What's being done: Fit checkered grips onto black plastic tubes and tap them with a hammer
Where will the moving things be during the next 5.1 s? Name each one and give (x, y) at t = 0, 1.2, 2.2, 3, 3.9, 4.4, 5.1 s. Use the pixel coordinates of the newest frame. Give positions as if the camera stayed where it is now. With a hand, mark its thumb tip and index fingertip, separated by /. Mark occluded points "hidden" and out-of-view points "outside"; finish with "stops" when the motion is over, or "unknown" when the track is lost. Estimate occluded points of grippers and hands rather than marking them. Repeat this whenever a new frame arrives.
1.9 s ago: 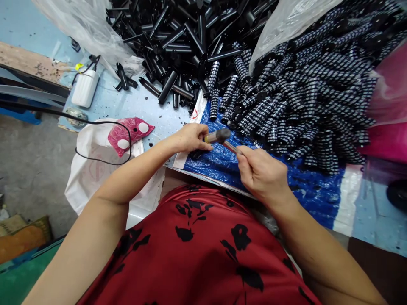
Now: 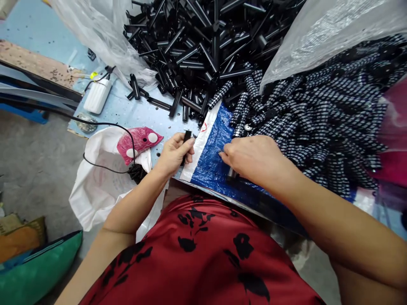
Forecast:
small metal hammer: (258, 184) (258, 184) (258, 184) (270, 169) (262, 183) (268, 186) (268, 186)
black plastic tube: (186, 146) (230, 159) (243, 169) (216, 156) (146, 179) hidden hidden
checkered grip: hidden (255, 167) (244, 172) (210, 159) (142, 181) hidden hidden
left hand: (198, 139)/(188, 142) (238, 151)/(227, 152) (255, 162)/(249, 161) (218, 165)/(212, 158) (155, 186)/(153, 174) (187, 106)/(190, 110) (182, 149)/(184, 146)
right hand: (226, 153)/(235, 156) (273, 144)/(238, 148) (231, 185)/(265, 160) (265, 173)/(262, 164) (245, 175)/(253, 166) (240, 106)/(242, 107) (234, 159)/(241, 162)

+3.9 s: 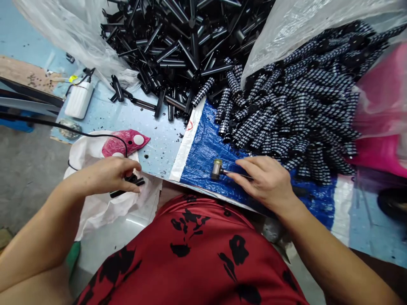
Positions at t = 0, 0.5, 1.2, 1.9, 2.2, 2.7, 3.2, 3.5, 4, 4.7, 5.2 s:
small metal hammer: (249, 179) (256, 182) (256, 182) (256, 182) (256, 182) (256, 182) (256, 182) (256, 182) (256, 182) (250, 166) (227, 181)
black plastic tube: hidden hidden (170, 146) (207, 146) (216, 154) (216, 151) (214, 158) (216, 152) (219, 162) (201, 155) (202, 155)
checkered grip: hidden hidden hidden (236, 154) (244, 164) (244, 165) (229, 153) (227, 169) (221, 170) (197, 158) (199, 157)
left hand: (142, 190)/(140, 178) (172, 108)/(176, 111) (167, 151)/(169, 148) (213, 145)/(210, 142) (217, 154)/(216, 156) (214, 144)/(208, 143) (236, 165)/(227, 164) (224, 148)/(222, 162) (230, 161)/(228, 157) (203, 163)/(199, 155) (202, 163)/(197, 154)
right hand: (231, 173)/(238, 164) (222, 105)/(224, 106) (218, 157)/(226, 160) (231, 159)/(228, 153) (258, 144)/(232, 155) (257, 146)/(229, 152) (226, 166)/(238, 128) (212, 187)/(242, 149) (210, 183)/(230, 150) (241, 169)/(240, 164) (212, 183)/(211, 174)

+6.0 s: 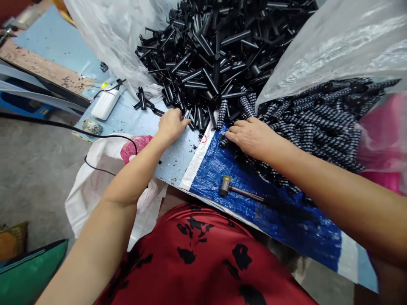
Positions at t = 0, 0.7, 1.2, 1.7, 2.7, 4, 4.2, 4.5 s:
black plastic tube: hidden (214, 165) (202, 156) (243, 170) (234, 178) (171, 185) (141, 199) hidden
checkered grip: hidden (247, 174) (261, 177) (255, 171) (236, 184) (167, 187) (141, 202) hidden
left hand: (184, 122)/(180, 122) (207, 161)/(207, 161) (207, 160)/(201, 153) (261, 185)/(245, 178) (243, 177)/(234, 175) (174, 180)/(172, 171) (159, 163)/(155, 154) (181, 131)/(178, 129)
right hand: (231, 137)/(231, 138) (255, 163)/(234, 160) (277, 159)/(246, 161) (272, 164)/(249, 155) (225, 213)/(259, 169) (246, 194)/(250, 189) (254, 181)/(258, 171) (253, 160)/(248, 152)

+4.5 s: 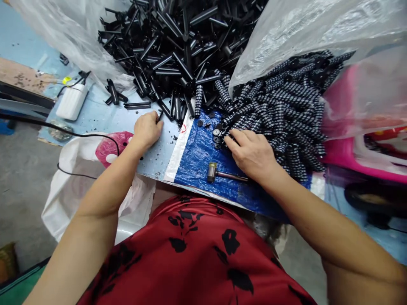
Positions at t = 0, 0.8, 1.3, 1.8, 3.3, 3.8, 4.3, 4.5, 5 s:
small metal hammer: (248, 180) (248, 180) (248, 180) (248, 180) (248, 180) (250, 181) (233, 169) (220, 185) (252, 185)
black plastic tube: (157, 119) (174, 147) (202, 160) (227, 159) (216, 169) (197, 154) (198, 155) (198, 155) (119, 194)
checkered grip: hidden (258, 156) (245, 157) (245, 157) (220, 174) (193, 158) (194, 158) (195, 158) (118, 198)
left hand: (161, 124)/(158, 122) (179, 147)/(171, 154) (209, 160)/(204, 155) (246, 171)/(234, 163) (228, 163)/(220, 165) (204, 160)/(200, 155) unknown
right hand: (233, 145)/(228, 137) (268, 155)/(256, 148) (263, 142)/(233, 148) (260, 144)/(234, 146) (208, 190)/(235, 159) (238, 180)/(242, 172) (226, 171)/(225, 163) (212, 183)/(211, 175) (237, 166)/(239, 160)

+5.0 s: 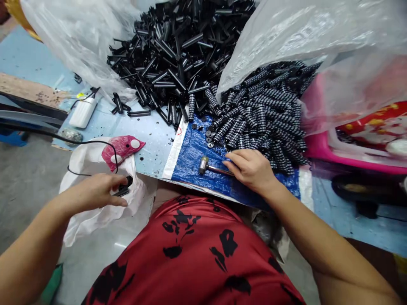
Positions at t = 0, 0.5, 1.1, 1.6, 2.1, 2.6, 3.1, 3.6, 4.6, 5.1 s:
black plastic tube: hidden hidden (178, 121) (180, 141) stops
checkered grip: hidden hidden (226, 148) (219, 144) (192, 150) (205, 152) (188, 151) (202, 156) (218, 152) (213, 154)
small black end cap: hidden hidden hidden hidden hidden (215, 140) (217, 142) (218, 143) stops
left hand: (129, 201)/(127, 192) (188, 107)/(179, 113) (182, 119)/(174, 120) (214, 145)/(211, 137) (199, 136)/(197, 143) (216, 144)/(211, 153) (194, 138)/(194, 141) (209, 144)/(207, 151) (225, 149)/(220, 156) (222, 148)/(216, 155)
right hand: (226, 161)/(228, 156) (218, 130)/(217, 132) (233, 126)/(215, 138) (232, 130)/(217, 137) (211, 144)/(207, 138) (220, 137)/(221, 142) (209, 143)/(205, 140) (225, 133)/(220, 141) (226, 141)/(224, 147) (222, 147)/(223, 147)

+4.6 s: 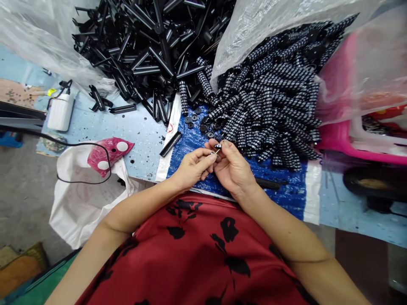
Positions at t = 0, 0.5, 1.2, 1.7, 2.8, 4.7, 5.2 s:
black plastic tube: (170, 144) (170, 144) (170, 144) (168, 140) (200, 157) hidden hidden
checkered grip: (212, 155) (207, 158) (203, 163) (211, 169) (201, 162) hidden hidden
left hand: (219, 155)/(215, 158) (216, 154)/(212, 157) (203, 154)/(205, 153) (171, 142)/(168, 145) (203, 157)/(201, 154) (164, 167)/(164, 160) (207, 149)/(208, 148)
right hand: (222, 143)/(220, 146) (217, 151)/(218, 148) (199, 182)/(212, 147) (210, 186)/(211, 151) (200, 181)/(215, 150) (247, 126)/(254, 108) (213, 156)/(207, 164)

